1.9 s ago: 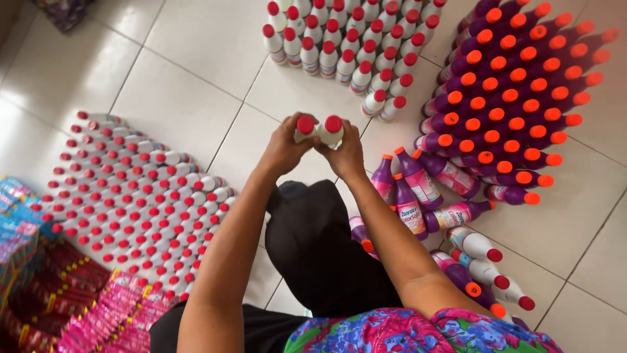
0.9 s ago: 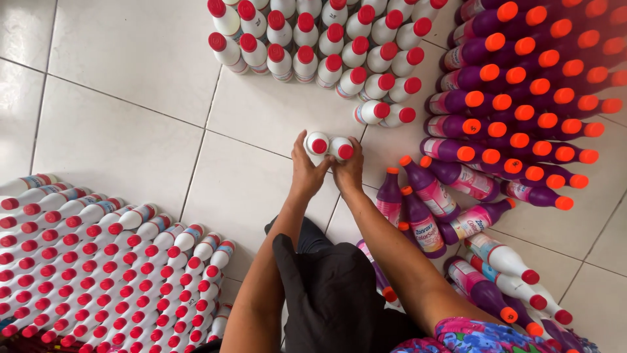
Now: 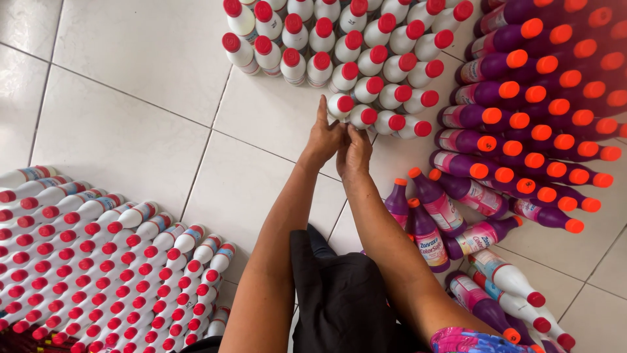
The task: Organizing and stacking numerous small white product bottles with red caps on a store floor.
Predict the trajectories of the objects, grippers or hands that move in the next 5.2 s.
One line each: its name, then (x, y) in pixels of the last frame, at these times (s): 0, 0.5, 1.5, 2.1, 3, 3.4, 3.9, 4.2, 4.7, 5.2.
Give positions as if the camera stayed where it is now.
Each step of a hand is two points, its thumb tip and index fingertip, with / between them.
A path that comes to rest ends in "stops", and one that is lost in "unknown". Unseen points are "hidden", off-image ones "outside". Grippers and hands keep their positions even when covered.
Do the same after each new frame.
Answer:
white bottle with red cap: (339, 106) (434, 81) stops
white bottle with red cap: (362, 117) (452, 102) stops
left hand: (343, 125)/(322, 98) (278, 209)/(276, 191) outside outside outside outside outside outside outside outside
right hand: (351, 124)/(352, 115) (307, 180)/(311, 170) outside outside outside outside outside outside outside outside

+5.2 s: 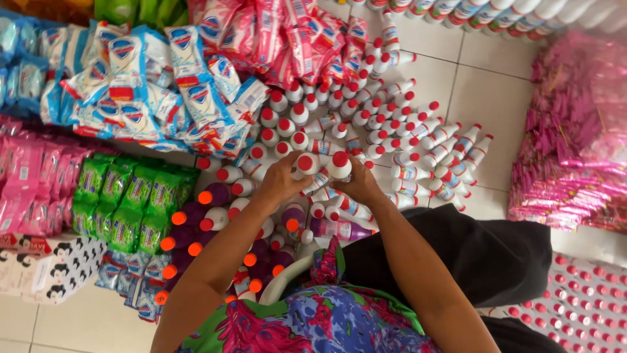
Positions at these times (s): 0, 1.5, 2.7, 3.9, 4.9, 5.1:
white bottle with red cap: (307, 165) outside outside outside outside hidden
white bottle with red cap: (339, 166) outside outside outside outside hidden
left hand: (313, 179)/(306, 155) outside outside outside outside (611, 272)/(618, 267)
right hand: (330, 186)/(338, 156) outside outside outside outside outside

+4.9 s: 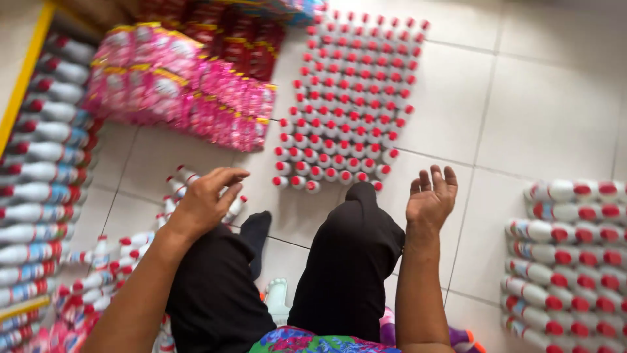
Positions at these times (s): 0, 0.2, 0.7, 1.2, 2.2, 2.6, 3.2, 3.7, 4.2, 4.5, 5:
left hand: (240, 187)/(245, 174) (136, 235)/(137, 222) outside outside outside outside outside outside outside outside outside
right hand: (437, 174)/(449, 169) (402, 165)/(411, 153) (77, 242)/(66, 228) outside outside outside outside outside outside outside outside

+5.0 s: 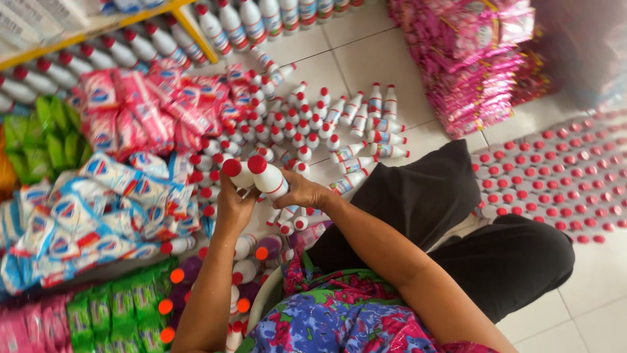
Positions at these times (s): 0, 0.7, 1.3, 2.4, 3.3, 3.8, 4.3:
white bottle with red cap: (239, 173) (332, 135) (496, 164) (613, 271) outside outside outside
white bottle with red cap: (268, 177) (406, 141) (612, 209) outside outside outside outside
left hand: (263, 187)/(239, 162) (385, 165)/(375, 134) (568, 214)/(583, 179) outside outside outside outside
right hand: (274, 207)/(261, 179) (385, 165)/(406, 138) (584, 223)/(620, 202) outside outside outside outside

